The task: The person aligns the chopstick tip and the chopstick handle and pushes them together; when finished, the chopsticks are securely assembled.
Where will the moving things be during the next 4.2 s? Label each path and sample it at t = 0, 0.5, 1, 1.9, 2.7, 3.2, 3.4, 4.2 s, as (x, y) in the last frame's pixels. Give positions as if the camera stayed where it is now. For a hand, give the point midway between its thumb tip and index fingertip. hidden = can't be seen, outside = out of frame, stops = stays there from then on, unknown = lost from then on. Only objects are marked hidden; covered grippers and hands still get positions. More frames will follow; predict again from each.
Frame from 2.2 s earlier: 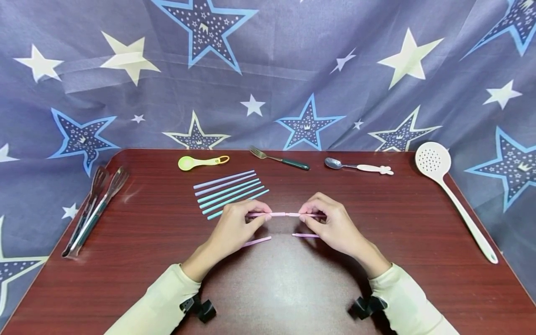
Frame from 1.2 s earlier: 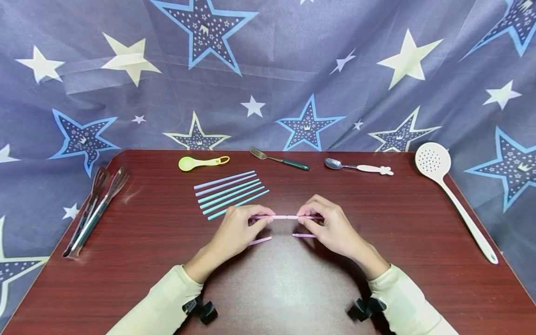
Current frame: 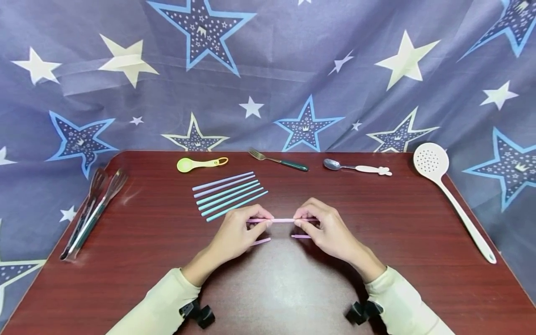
pink chopstick handle: (267, 220) (259, 222) (247, 221) (237, 216) (232, 218) stops
pink chopstick tip: (300, 220) (292, 220) (284, 218) (269, 205) (263, 203) stops
left hand: (267, 221) (250, 224) (238, 222) (227, 218) (222, 221) (222, 220) (233, 223) (252, 244)
right hand: (289, 221) (292, 219) (302, 220) (297, 238) stops

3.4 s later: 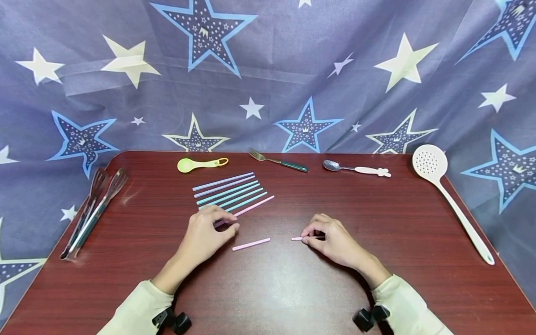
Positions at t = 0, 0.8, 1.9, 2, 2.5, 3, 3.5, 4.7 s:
pink chopstick handle: (251, 244) (252, 244) (258, 219) (259, 218) (262, 216) (264, 217) (265, 219) (267, 224)
pink chopstick tip: (309, 238) (309, 238) (312, 221) (312, 219) (308, 215) (305, 218) (301, 220) (298, 224)
left hand: (233, 223) (251, 244) (254, 220) (256, 218) (259, 216) (261, 218) (263, 220) (264, 225)
right hand: (297, 238) (297, 238) (301, 222) (301, 219) (298, 216) (294, 218) (291, 221) (286, 223)

